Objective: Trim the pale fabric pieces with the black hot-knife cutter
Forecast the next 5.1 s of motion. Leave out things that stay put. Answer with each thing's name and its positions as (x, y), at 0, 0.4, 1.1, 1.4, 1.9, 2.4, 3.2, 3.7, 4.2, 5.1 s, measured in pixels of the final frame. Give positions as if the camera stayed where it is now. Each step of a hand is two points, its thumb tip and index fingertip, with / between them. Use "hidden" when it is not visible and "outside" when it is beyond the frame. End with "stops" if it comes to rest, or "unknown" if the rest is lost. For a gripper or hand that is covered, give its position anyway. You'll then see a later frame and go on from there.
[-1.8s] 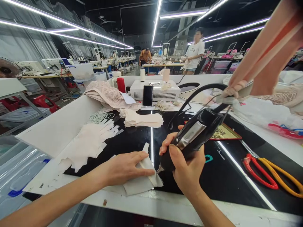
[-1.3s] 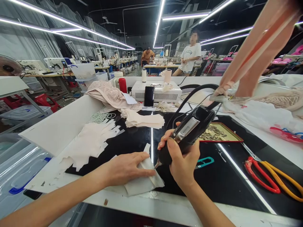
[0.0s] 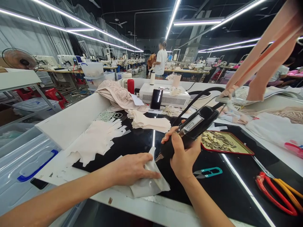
black hot-knife cutter: (190, 131) (187, 129) (186, 126) (195, 125) (214, 128) (227, 128) stops
pale fabric piece: (149, 182) (149, 181) (148, 180) (148, 180) (145, 180) (145, 178) (132, 160) (137, 140) (151, 108) (147, 120)
left hand: (144, 171)/(160, 177) (144, 171)/(160, 176) (142, 170)/(159, 174) (140, 165)/(157, 163) (155, 168)/(154, 168) (151, 153)/(151, 156) (132, 143)/(124, 148) (132, 129)/(117, 133) (138, 104)/(139, 107) (134, 114)/(141, 113)
right hand: (170, 131)/(180, 130) (169, 130)/(178, 129) (168, 127)/(178, 126) (175, 128)/(185, 128) (210, 138)/(232, 128) (161, 162)/(161, 145) (136, 152)/(135, 157) (151, 143)/(148, 148) (165, 113)/(161, 111) (162, 125)/(153, 121)

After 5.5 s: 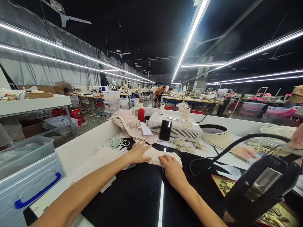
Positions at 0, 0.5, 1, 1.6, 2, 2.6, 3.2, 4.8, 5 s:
pale fabric piece: hidden hidden (105, 169) (107, 170) (107, 169) (118, 200) (115, 224) outside outside
left hand: (151, 161)/(151, 147) (120, 147)/(119, 144) (110, 153)/(108, 149) (112, 160)/(111, 155) (112, 155)/(111, 150) (125, 178)/(121, 183) (133, 191)/(123, 199) outside outside
right hand: (169, 166)/(158, 158) (170, 167)/(158, 157) (158, 176)/(146, 171) (145, 187)/(137, 186) (142, 191)/(134, 189) (130, 194)/(123, 191) outside unknown

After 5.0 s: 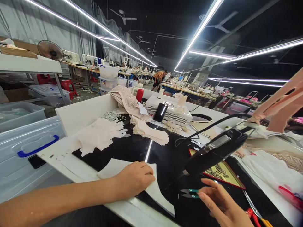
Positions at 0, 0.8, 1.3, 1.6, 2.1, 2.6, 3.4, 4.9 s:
black hot-knife cutter: (215, 151) (202, 142) (192, 140) (194, 139) (194, 141) (194, 141) (194, 141) (202, 142)
pale fabric piece: (135, 178) (130, 178) (125, 176) (125, 175) (122, 175) (123, 174) (122, 174) (121, 170)
left hand: (148, 181)/(151, 182) (155, 180)/(152, 186) (149, 181)/(154, 189) (148, 177)/(153, 188) (153, 182)/(154, 188) (152, 179)/(154, 187) (149, 178)/(153, 187) (148, 169)/(151, 173)

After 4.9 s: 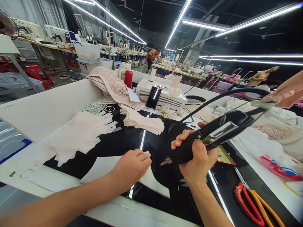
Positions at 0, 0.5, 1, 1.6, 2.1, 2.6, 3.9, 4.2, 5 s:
black hot-knife cutter: (211, 137) (224, 153) (218, 153) (215, 150) (216, 150) (214, 151) (224, 162) (226, 160) (211, 149)
pale fabric piece: (114, 170) (117, 166) (119, 164) (118, 163) (117, 162) (118, 163) (118, 163) (117, 164) (117, 166)
left hand: (144, 164)/(148, 167) (151, 173)/(153, 181) (158, 176)/(157, 184) (160, 174)/(158, 179) (160, 176)/(155, 181) (161, 177)/(156, 182) (152, 174)/(150, 178) (151, 174)/(149, 179) (152, 173)/(148, 180)
right hand: (191, 137)/(196, 130) (203, 152)/(208, 139) (197, 153)/(203, 140) (194, 152)/(199, 148) (196, 151)/(202, 146) (193, 151)/(200, 147) (198, 162)/(206, 149) (203, 157)/(210, 145) (188, 149)/(196, 136)

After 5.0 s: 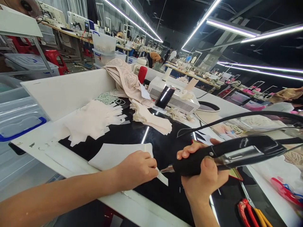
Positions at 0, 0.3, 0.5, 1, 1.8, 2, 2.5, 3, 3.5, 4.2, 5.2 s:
black hot-knife cutter: (227, 155) (235, 159) (236, 162) (228, 162) (240, 172) (237, 170) (235, 151) (221, 146) (213, 142) (201, 140) (208, 149)
pale fabric piece: (121, 156) (122, 157) (121, 157) (121, 157) (121, 156) (121, 156) (145, 157) (140, 178) (134, 175) (132, 176) (130, 180)
left hand: (154, 169)/(150, 175) (153, 169)/(149, 175) (153, 169)/(149, 175) (154, 169)/(150, 175) (153, 168)/(148, 175) (153, 168)/(148, 175) (144, 159)/(145, 164) (148, 169)/(152, 165) (147, 175)/(157, 161) (145, 174)/(150, 162) (145, 175)/(153, 163)
right hand: (201, 151)/(211, 141) (207, 154)/(217, 143) (207, 156)/(219, 147) (204, 158)/(213, 147) (213, 165)/(222, 153) (211, 164)/(220, 151) (209, 147)/(219, 140) (202, 142)/(208, 140) (194, 139)/(198, 139) (185, 136)/(193, 132) (188, 148)/(189, 144)

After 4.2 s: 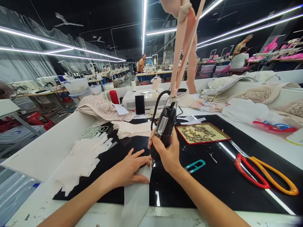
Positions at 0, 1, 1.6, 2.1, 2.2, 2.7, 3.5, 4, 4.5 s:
black hot-knife cutter: (164, 131) (167, 137) (169, 136) (165, 137) (165, 137) (169, 137) (179, 141) (172, 141) (153, 124)
pale fabric piece: (137, 194) (137, 199) (137, 202) (136, 204) (137, 206) (135, 190) (138, 191) (137, 192) (136, 192)
left hand: (149, 185)/(149, 171) (149, 187)/(152, 169) (150, 188)/(154, 169) (140, 178)/(142, 175) (134, 185)/(141, 186) (130, 177)/(142, 180) (135, 168)/(143, 168) (135, 171)/(143, 169) (134, 172)/(142, 169)
right hand: (151, 135)/(157, 128) (152, 144)/(156, 139) (153, 143)/(158, 139) (150, 145)/(157, 141) (150, 146)/(157, 141) (155, 142)/(160, 132) (163, 149)/(167, 135) (158, 147)/(165, 134) (141, 131)/(147, 121)

